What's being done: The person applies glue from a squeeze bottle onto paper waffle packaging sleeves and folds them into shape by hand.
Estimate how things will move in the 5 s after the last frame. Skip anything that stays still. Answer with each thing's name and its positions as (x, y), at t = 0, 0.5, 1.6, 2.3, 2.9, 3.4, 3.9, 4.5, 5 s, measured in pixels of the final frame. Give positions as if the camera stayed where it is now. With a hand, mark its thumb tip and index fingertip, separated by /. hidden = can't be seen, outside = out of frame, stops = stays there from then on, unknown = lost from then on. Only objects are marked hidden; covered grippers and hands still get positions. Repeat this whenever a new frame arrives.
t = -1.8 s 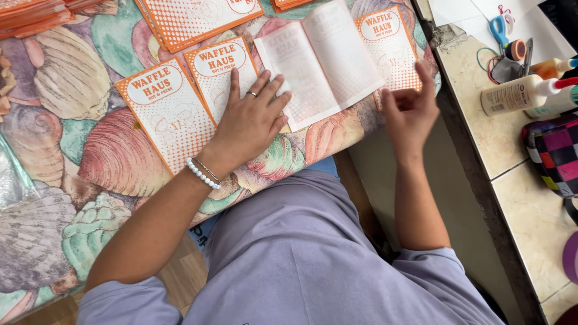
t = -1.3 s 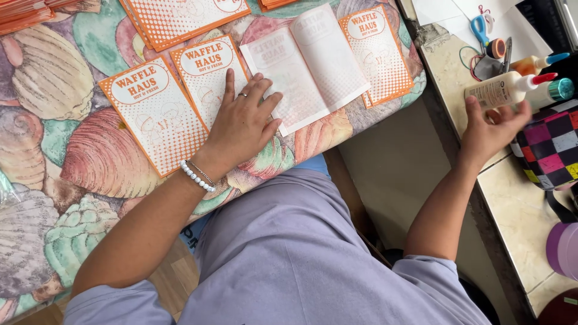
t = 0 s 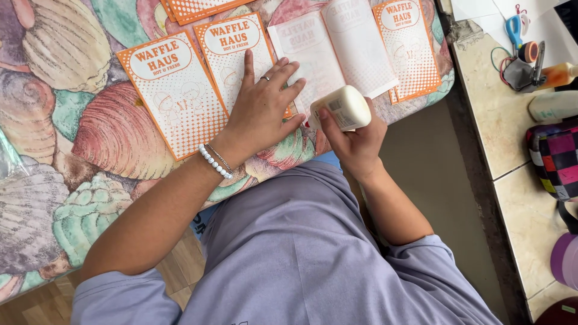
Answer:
orange and white paper waffle sleeve: (332, 52) (332, 52) (330, 56) (331, 57) (330, 56) (330, 60) (346, 59) (337, 36) (317, 71)
white glue bottle with red nozzle: (341, 108) (347, 111) (359, 112) (400, 96) (378, 101) (388, 101) (468, 100) (495, 120) (424, 101)
left hand: (305, 117)/(304, 81) (305, 118)/(303, 82) (305, 118)/(303, 83) (305, 120)/(304, 84) (305, 117)/(304, 83) (305, 118)/(304, 85) (338, 51)/(342, 1) (307, 29)/(320, 22) (286, 108)/(291, 84)
right hand: (325, 110)/(341, 102) (331, 110)/(343, 118) (345, 108)/(355, 124) (393, 90)/(403, 96) (367, 96)/(375, 108) (375, 96)/(382, 100) (469, 96)/(457, 99) (494, 115)/(477, 114) (403, 101)/(416, 102)

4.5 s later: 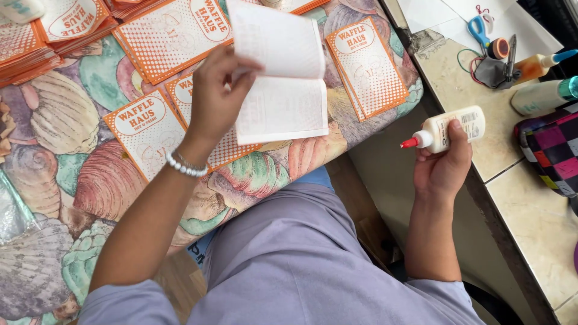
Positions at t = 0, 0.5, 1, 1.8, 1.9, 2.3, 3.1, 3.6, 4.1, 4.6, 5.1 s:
orange and white paper waffle sleeve: (282, 76) (277, 105) (285, 124) stops
white glue bottle with red nozzle: (452, 129) (381, 119) (324, 143) (308, 158) (320, 149) (321, 150) (354, 125) (359, 120) (371, 107) (380, 105) (477, 114)
left hand: (254, 74)/(262, 67) (256, 142)/(255, 120) (263, 165)/(254, 133) (271, 173)/(253, 128) (269, 172)/(253, 128) (269, 172)/(253, 130) (267, 172)/(253, 132) (268, 171)/(251, 138) (268, 171)/(252, 136) (267, 170)/(251, 141) (267, 190)/(238, 182)
right hand: (455, 123)/(441, 123) (363, 121)/(377, 120) (303, 147)/(316, 138) (289, 159)/(302, 155) (301, 149)/(314, 156) (304, 153)/(327, 155) (340, 120)/(350, 127) (343, 115)/(354, 122) (357, 100)/(368, 102) (370, 98)/(385, 98) (475, 124)/(477, 114)

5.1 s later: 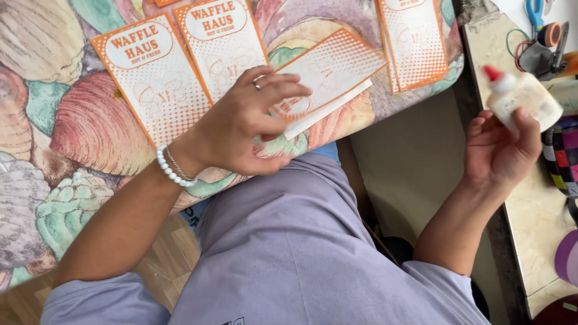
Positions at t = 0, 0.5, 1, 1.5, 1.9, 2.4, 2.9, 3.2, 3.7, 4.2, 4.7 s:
orange and white paper waffle sleeve: (325, 79) (329, 81) (351, 95) (353, 137) (302, 136) (252, 115) (264, 133) (276, 131) (297, 135) (316, 130) (320, 136)
white glue bottle with red nozzle: (524, 102) (540, 115) (532, 90) stops
left hand: (291, 156)/(261, 143) (317, 78)/(314, 23) (335, 77)/(336, 71) (330, 128)/(319, 120) (289, 123)/(287, 112) (192, 110)/(188, 101) (203, 110)/(197, 105) (207, 118)/(207, 113) (214, 122)/(209, 119) (260, 121)/(259, 110) (292, 171)/(290, 132)
right hand: (519, 112)/(521, 102) (527, 110)/(561, 111) (517, 84)/(553, 89) (378, 112)/(498, 51) (333, 112)/(460, 44) (354, 99)/outside (320, 121)/(382, 24) (348, 91)/(457, 16) (367, 91)/(465, 15) (349, 86)/(362, 74) (291, 147)/(285, 118)

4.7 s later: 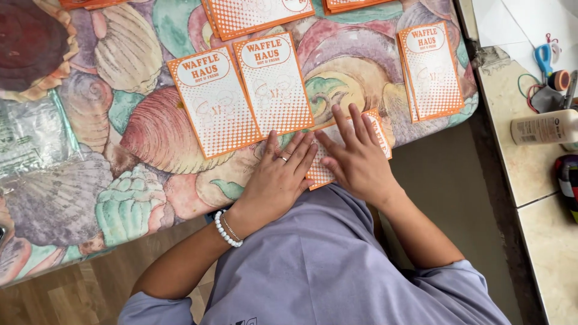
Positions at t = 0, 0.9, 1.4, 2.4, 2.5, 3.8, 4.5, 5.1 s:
orange and white paper waffle sleeve: (347, 150) (359, 154) (440, 86) (418, 67) stops
white glue bottle with red nozzle: (545, 127) (545, 127) (545, 127) (545, 127) (545, 127) (545, 127) (543, 129) (564, 116)
orange and white paper waffle sleeve: (274, 85) (274, 85) (274, 85) (273, 73) (273, 73) (333, 86) (332, 89) (330, 79)
left hand: (318, 180)/(318, 146) (340, 188)/(342, 146) (284, 142)/(286, 110) (241, 92)/(250, 76) (227, 86)/(233, 67) (288, 122)/(299, 102) (292, 127)/(300, 95) (292, 126)/(299, 90)
right hand: (319, 158)/(315, 134) (353, 197)/(345, 180) (456, 109)/(478, 64) (291, 122)/(276, 105) (293, 120)/(278, 101) (398, 113)/(422, 90) (515, 123)/(540, 124) outside

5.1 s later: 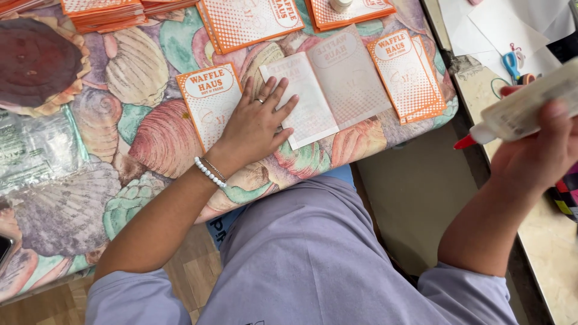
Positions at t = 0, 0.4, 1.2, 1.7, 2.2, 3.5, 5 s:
white glue bottle with red nozzle: (533, 105) (390, 107) (350, 120) (346, 125) (355, 122) (405, 114) (367, 120)
orange and white paper waffle sleeve: (325, 87) (322, 87) (320, 86) (317, 88) (318, 87) (323, 93) (301, 80)
left hand: (292, 131)/(297, 98) (293, 135)/(296, 100) (294, 141)/(295, 96) (294, 141)/(295, 96) (294, 140)/(294, 96) (304, 135)/(298, 96) (299, 128)/(298, 99)
right hand: (551, 106)/(570, 81) (376, 113)/(392, 99) (338, 115)/(349, 134) (334, 119)/(345, 137) (345, 117)/(354, 133) (397, 106)/(402, 111) (349, 119)/(363, 127)

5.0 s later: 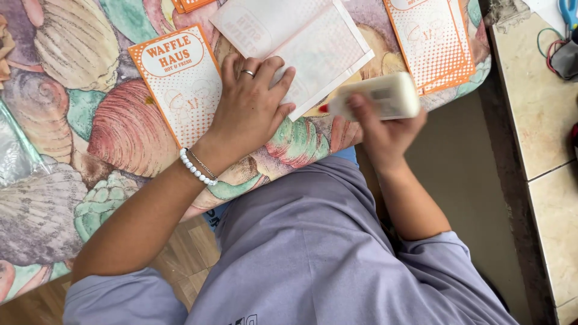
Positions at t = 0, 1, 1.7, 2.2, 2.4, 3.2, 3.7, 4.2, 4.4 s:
white glue bottle with red nozzle: (377, 97) (367, 86) (378, 83) (398, 64) (382, 79) (474, 39) (571, 98) (445, 55) (430, 53)
orange and white paper waffle sleeve: (294, 43) (298, 43) (300, 44) (299, 44) (301, 46) (299, 45) (300, 30) (305, 25) (305, 25)
left hand: (293, 107)/(291, 71) (293, 109)/(290, 70) (294, 110)/(289, 70) (294, 110)/(289, 69) (294, 109)/(290, 69) (292, 97)/(289, 66) (258, 30)/outside (250, 42)/outside (256, 46)/(208, 0)
right hand: (354, 96)/(372, 104) (346, 83)/(363, 94) (360, 79)/(380, 78) (380, 58)/(391, 71) (365, 79)/(402, 86) (468, 30)/(467, 34) outside/(577, 90) (440, 50)/(472, 45) (425, 46)/(454, 42)

